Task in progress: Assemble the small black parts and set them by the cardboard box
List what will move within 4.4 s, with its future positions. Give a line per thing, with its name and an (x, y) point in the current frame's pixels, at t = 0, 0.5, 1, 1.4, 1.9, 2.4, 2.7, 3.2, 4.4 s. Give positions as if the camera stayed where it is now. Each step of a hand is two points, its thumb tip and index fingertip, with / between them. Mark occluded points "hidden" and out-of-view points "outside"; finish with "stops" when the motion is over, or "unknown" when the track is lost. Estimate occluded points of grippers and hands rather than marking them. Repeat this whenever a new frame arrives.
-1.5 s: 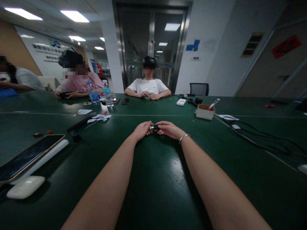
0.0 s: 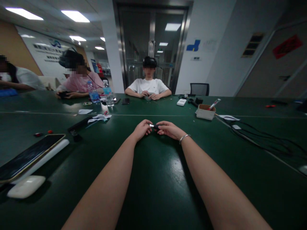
left hand: (150, 126)/(152, 124) (152, 123)/(152, 124) (153, 123)/(152, 126) (153, 124)/(152, 124) (154, 126)/(153, 124) (153, 123)/(151, 129) (153, 123)/(151, 128) (155, 125)/(155, 125) (150, 123)/(146, 130)
right hand: (158, 128)/(157, 125) (156, 132)/(157, 127) (156, 132)/(155, 127) (156, 131)/(154, 127) (157, 131)/(155, 126) (156, 132)/(154, 127) (151, 131)/(154, 126) (153, 133)/(154, 127) (149, 132)/(152, 129)

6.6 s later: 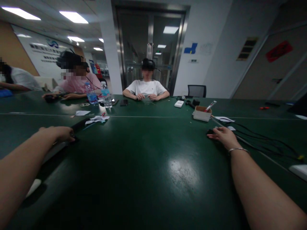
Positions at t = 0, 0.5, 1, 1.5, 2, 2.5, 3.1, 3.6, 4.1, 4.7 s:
small black part with metal screw: hidden (120, 129) (133, 128) (148, 126) (151, 127) stops

